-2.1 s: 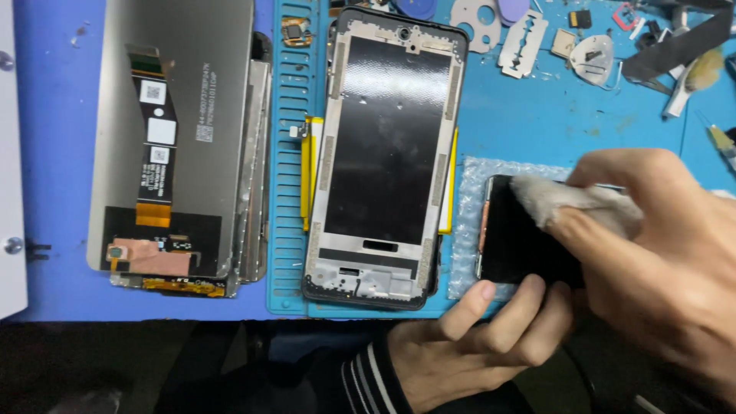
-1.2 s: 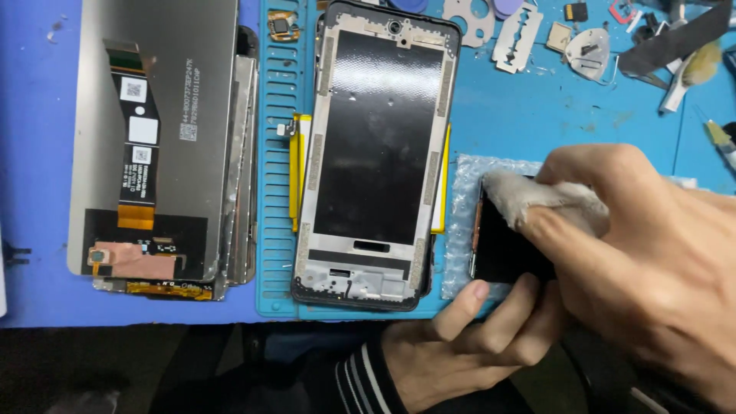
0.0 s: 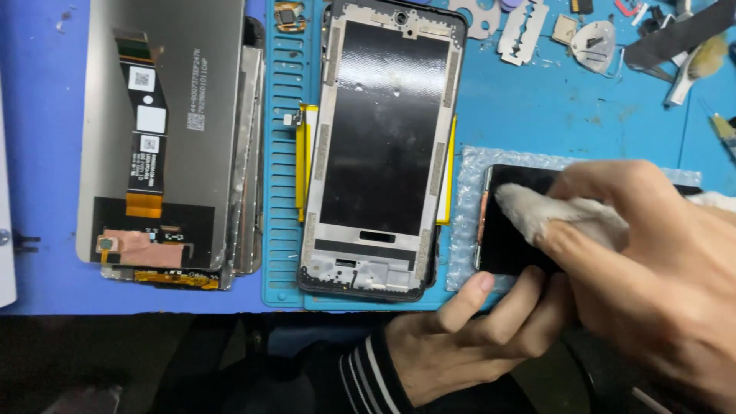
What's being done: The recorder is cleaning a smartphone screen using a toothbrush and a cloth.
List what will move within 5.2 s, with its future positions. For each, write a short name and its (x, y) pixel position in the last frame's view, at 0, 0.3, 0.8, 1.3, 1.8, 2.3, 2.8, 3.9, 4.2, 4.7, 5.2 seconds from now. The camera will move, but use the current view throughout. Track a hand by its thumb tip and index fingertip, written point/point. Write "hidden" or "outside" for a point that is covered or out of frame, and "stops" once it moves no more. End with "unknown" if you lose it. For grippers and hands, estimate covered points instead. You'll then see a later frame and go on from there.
white cleaning cloth: (554, 214) (561, 224) (554, 211) (541, 204) (539, 209) (551, 214) (564, 223) (553, 201) (566, 217) (540, 219) (550, 216)
left hand: (527, 306)/(566, 281) (524, 301)/(563, 274) (526, 294)/(564, 272) (525, 301)/(565, 277) (515, 301)/(561, 277) (517, 301)/(561, 277) (521, 304)/(566, 278) (521, 299)/(557, 274) (523, 298)/(560, 271) (523, 299)/(562, 274) (526, 289)/(570, 270)
right hand: (573, 238)/(516, 199) (584, 253)/(538, 220) (572, 249)/(538, 215) (569, 249)/(532, 215) (565, 235)/(530, 210) (572, 247)/(528, 208) (578, 250)/(540, 214) (560, 232)/(544, 214) (561, 239)/(543, 213) (552, 231)/(509, 186) (549, 227)/(519, 199)

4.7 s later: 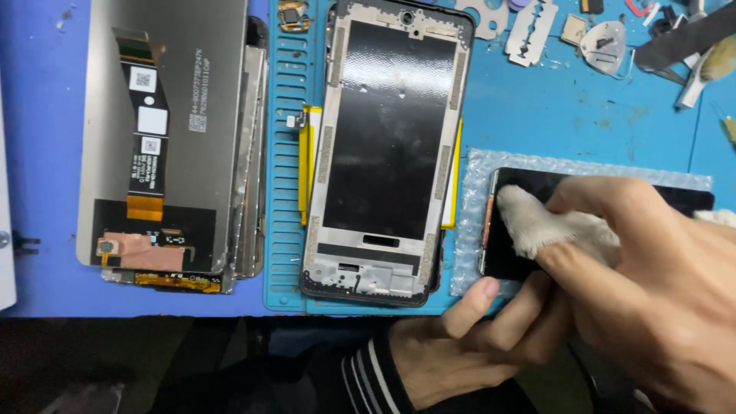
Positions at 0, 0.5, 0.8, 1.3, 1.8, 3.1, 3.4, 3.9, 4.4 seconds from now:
white cleaning cloth: (551, 228) (562, 225) (548, 190) (548, 191) (569, 203) (553, 236) (580, 228) (576, 232) (560, 243)
left hand: (532, 308)/(573, 285) (536, 298)/(581, 281) (532, 307)/(575, 284) (533, 301)/(568, 278) (534, 304)/(572, 282) (536, 300)/(579, 285) (528, 307)/(569, 286) (547, 336)/(571, 314) (514, 340)/(547, 321)
right hand: (563, 240)/(520, 194) (560, 237)/(529, 207) (570, 227)/(532, 194) (562, 219)/(533, 191) (573, 237)/(557, 216) (578, 257)/(545, 227) (558, 247)/(548, 224) (576, 260)/(526, 222) (589, 283)/(525, 237)

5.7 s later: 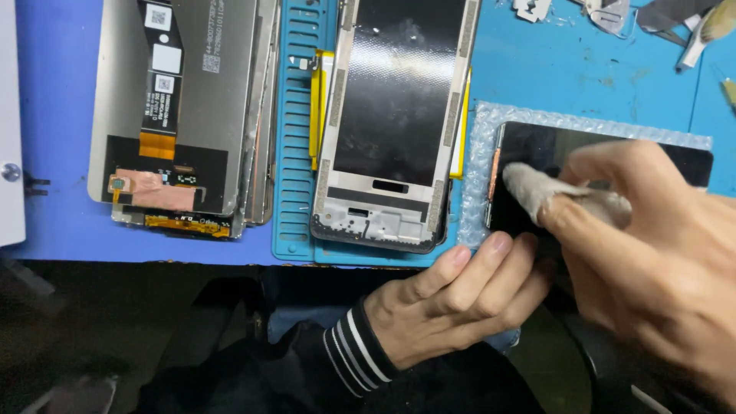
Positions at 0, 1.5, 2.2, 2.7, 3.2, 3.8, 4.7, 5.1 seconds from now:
white cleaning cloth: (557, 192) (565, 185) (554, 210) (550, 198) (546, 190) (551, 200) (559, 186) (560, 215)
right hand: (581, 219)/(537, 184) (577, 212)/(543, 188) (557, 213)/(528, 194) (570, 229)/(529, 203) (571, 229)/(520, 192) (567, 220)/(529, 190) (573, 215)/(527, 185) (580, 231)/(528, 197)

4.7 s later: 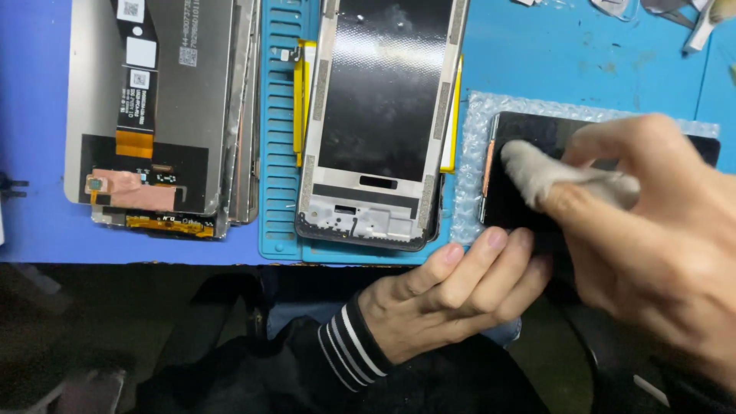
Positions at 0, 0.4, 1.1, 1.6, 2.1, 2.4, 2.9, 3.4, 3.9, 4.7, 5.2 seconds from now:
white cleaning cloth: (557, 176) (557, 206) (545, 204) (548, 197) (548, 183) (551, 151) (552, 143) (546, 173) (547, 171) (550, 213) (548, 230)
right hand: (571, 205)/(524, 175) (578, 222)/(524, 188) (566, 215)/(516, 183) (565, 205)/(510, 171) (570, 191)/(530, 176) (571, 193)/(514, 154) (574, 185)/(514, 150) (571, 212)/(510, 178) (572, 207)/(525, 183) (580, 228)/(526, 203) (581, 238)/(516, 201)

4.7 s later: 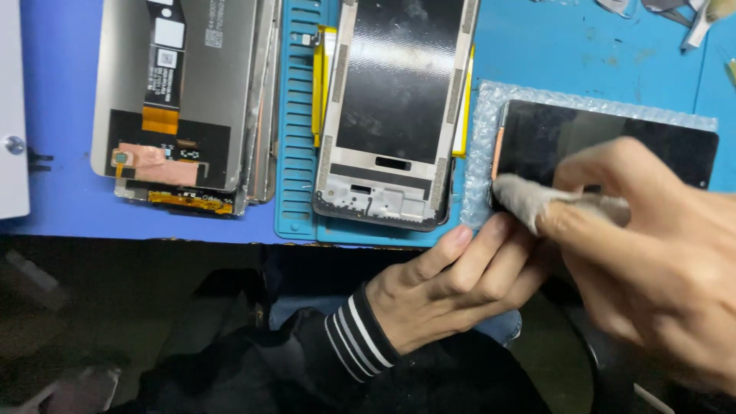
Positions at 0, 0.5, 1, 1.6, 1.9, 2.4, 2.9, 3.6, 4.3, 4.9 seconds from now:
white cleaning cloth: (549, 201) (547, 217) (559, 202) (562, 201) (565, 190) (552, 186) (558, 188) (563, 170) (567, 182) (589, 221)
left hand: (510, 257)/(544, 242) (506, 254)/(544, 242) (506, 248)/(545, 236) (509, 253)/(547, 239) (508, 252)/(544, 242) (510, 254)/(543, 241) (511, 247)/(550, 239) (508, 248)/(551, 243) (521, 260)/(551, 249) (516, 257)/(551, 257)
right hand: (577, 216)/(525, 191) (579, 225)/(516, 189) (589, 223)/(533, 192) (584, 219)/(531, 187) (582, 225)/(531, 191) (562, 215)/(524, 187) (591, 208)/(540, 172) (598, 212)/(533, 160) (582, 220)/(538, 182) (591, 239)/(595, 263)

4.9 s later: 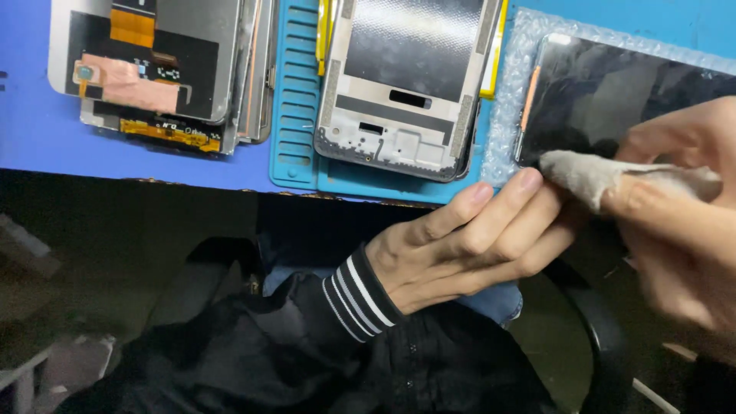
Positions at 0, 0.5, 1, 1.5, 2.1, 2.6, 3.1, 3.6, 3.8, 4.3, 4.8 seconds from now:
white cleaning cloth: (607, 176) (619, 162) (608, 145) (591, 152) (612, 167) (588, 165) (579, 182) (589, 181) (583, 184) (598, 170) (575, 163)
left hand: (530, 213)/(574, 206) (538, 215)/(581, 202) (538, 210)/(579, 195) (539, 217)/(571, 202) (547, 225)/(584, 207) (541, 223)/(574, 204) (532, 228)/(569, 210) (529, 227)/(568, 210) (524, 222)/(565, 209) (539, 224)/(575, 210) (527, 224)/(555, 208)
right hand: (610, 194)/(609, 222) (607, 179)/(569, 160) (608, 158)/(591, 135) (591, 177)/(549, 144) (607, 182)/(611, 219) (581, 176)/(556, 165) (584, 208)/(565, 178) (593, 207)/(555, 173) (603, 226)/(561, 190) (585, 192)/(600, 229) (581, 192)/(538, 161)

